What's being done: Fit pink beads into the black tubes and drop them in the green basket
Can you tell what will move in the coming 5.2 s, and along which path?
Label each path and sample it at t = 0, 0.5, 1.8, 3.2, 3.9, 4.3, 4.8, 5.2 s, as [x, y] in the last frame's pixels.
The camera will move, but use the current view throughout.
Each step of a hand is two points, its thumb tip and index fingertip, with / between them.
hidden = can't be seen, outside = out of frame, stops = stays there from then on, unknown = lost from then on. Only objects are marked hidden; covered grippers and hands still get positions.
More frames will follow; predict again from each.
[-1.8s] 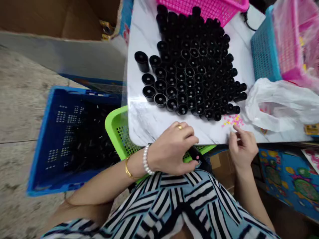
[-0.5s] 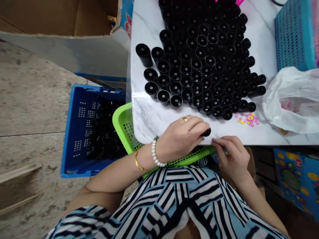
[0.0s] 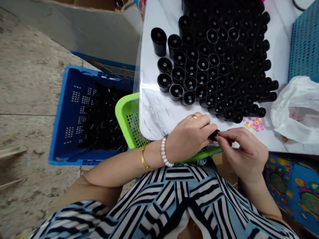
black tube: [188, 98] [188, 98] [191, 102] [208, 137] [197, 129] [183, 118] [175, 120] [186, 120]
left hand: [215, 137]/[213, 132] [218, 137]/[214, 132] [191, 109]/[193, 102] [208, 140]/[212, 127] [199, 136]/[204, 121] [189, 126]/[184, 110] [188, 129]/[178, 113] [192, 130]/[185, 112]
right hand: [220, 138]/[218, 136] [214, 133]/[224, 135] [216, 149]/[215, 147] [227, 139]/[228, 140] [212, 136]/[208, 128] [193, 123]/[189, 116] [191, 144]/[184, 136] [196, 147]/[190, 144]

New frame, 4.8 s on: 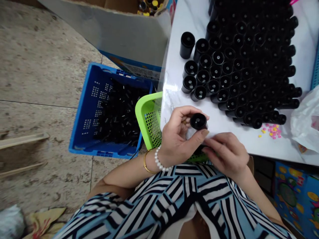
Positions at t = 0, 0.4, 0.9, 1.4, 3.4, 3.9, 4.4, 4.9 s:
black tube: [198, 121] [206, 122] [212, 133] [216, 135] hidden hidden [209, 158] hidden
left hand: [210, 132]/[201, 115] [210, 132]/[206, 114] [214, 139]/[220, 126] [215, 140]/[225, 127] unknown
right hand: [205, 146]/[202, 137] [209, 149]/[205, 145] [271, 141]/[264, 141] [249, 141]/[255, 135] unknown

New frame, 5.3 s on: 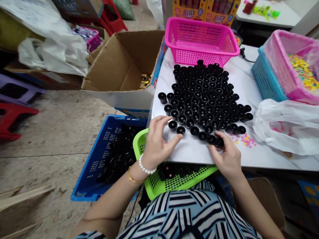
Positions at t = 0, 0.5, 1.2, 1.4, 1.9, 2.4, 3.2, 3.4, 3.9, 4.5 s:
black tube: [203, 135] [199, 134] [194, 133] stops
black tube: [211, 139] [208, 140] [203, 141] [204, 140] [204, 144] [199, 143] [193, 143] stops
black tube: [219, 141] [207, 146] [208, 154] [208, 155] [209, 157] [202, 165] [201, 174] [200, 176] [200, 176] hidden
left hand: [182, 135]/[174, 119] [201, 149]/[207, 134] [208, 158]/[210, 145] [209, 159]/[208, 147] [209, 160]/[208, 150] [206, 168]/[201, 159] [206, 181]/[202, 164] [203, 183]/[201, 167] [204, 183]/[199, 165] [201, 171]/[197, 162]
right hand: [212, 144]/[216, 133] [207, 150]/[210, 132] [214, 158]/[215, 141] [251, 149]/[251, 143] [263, 145]/[262, 144] [242, 156]/[244, 152] [210, 166]/[210, 163] [211, 173]/[212, 171] [207, 180]/[206, 178] [203, 174]/[201, 174]

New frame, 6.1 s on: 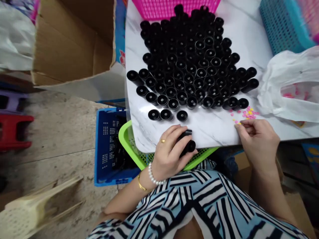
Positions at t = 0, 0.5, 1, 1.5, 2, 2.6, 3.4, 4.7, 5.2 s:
black tube: [186, 134] [186, 134] [186, 134] [186, 134] [186, 134] [186, 133] [184, 138] [190, 140] [190, 137]
black tube: [190, 146] [188, 145] [190, 146] [190, 146] [195, 144] [222, 130] hidden hidden hidden
yellow bead: hidden [209, 145] [194, 148] [197, 144] [200, 141] hidden hidden hidden hidden
left hand: [194, 151]/[192, 138] [194, 149]/[188, 136] [189, 147]/[186, 138] [187, 147]/[186, 144] [192, 151]/[187, 135] [186, 137]/[183, 131] [185, 139]/[181, 131] [186, 143]/[183, 133] [185, 140]/[185, 135]
right hand: [239, 124]/[242, 122] [206, 146]/[212, 145] [192, 148]/[198, 148] [188, 143]/[197, 141] [198, 145]/[203, 136] [214, 134]/[212, 120] [198, 143]/[191, 135] [187, 136]/[197, 138] [185, 137]/[196, 136]

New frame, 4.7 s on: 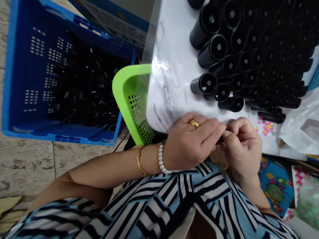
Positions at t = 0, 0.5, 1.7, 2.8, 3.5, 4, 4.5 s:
black tube: [204, 84] [204, 84] [204, 84] [204, 84] [204, 84] [200, 81] [217, 134]
black tube: [222, 135] [222, 133] [198, 152] hidden hidden hidden hidden
green plastic basket: [159, 116] [159, 116] [159, 116] [184, 134] [172, 123] stops
pink bead: hidden [224, 133] [199, 150] hidden hidden hidden hidden
left hand: [223, 138]/[225, 125] [222, 135]/[216, 126] [195, 149]/[207, 143] [184, 150]/[191, 135] [193, 155]/[200, 152] [199, 94]/[194, 76] [218, 138]/[224, 125]
right hand: [220, 128]/[232, 135] [225, 130]/[232, 133] [228, 147]/[221, 147] [211, 149]/[207, 149] [256, 136]/[258, 130] [242, 143]/[251, 135] [234, 144]/[231, 141]

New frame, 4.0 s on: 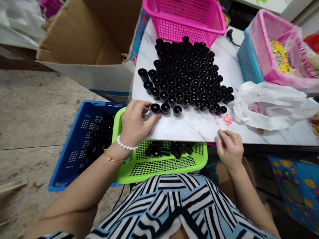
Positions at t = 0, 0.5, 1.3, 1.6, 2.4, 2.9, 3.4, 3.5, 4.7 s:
black tube: [155, 108] [181, 135] [183, 135] [183, 135] [183, 144] hidden hidden hidden hidden
black tube: [165, 108] [165, 108] [165, 108] [165, 108] [165, 108] [165, 108] [171, 127] [176, 136] [179, 137]
pink bead: hidden [194, 139] [188, 136] [185, 135] [185, 144] hidden hidden hidden hidden
left hand: [158, 114]/[152, 107] [183, 138]/[182, 127] [185, 138]/[183, 132] [184, 138]/[182, 132] [181, 145]/[182, 140] [170, 123]/[163, 113] [172, 129]/[172, 124] [176, 137]/[177, 132] [181, 138]/[178, 134]
right hand: [217, 141]/[217, 131] [195, 138]/[193, 138] [181, 131]/[187, 131] [181, 132]/[186, 131] [188, 134]/[192, 136] [221, 126]/[222, 126] [209, 131]/[213, 132] [199, 135]/[202, 136] [184, 134]/[189, 135]

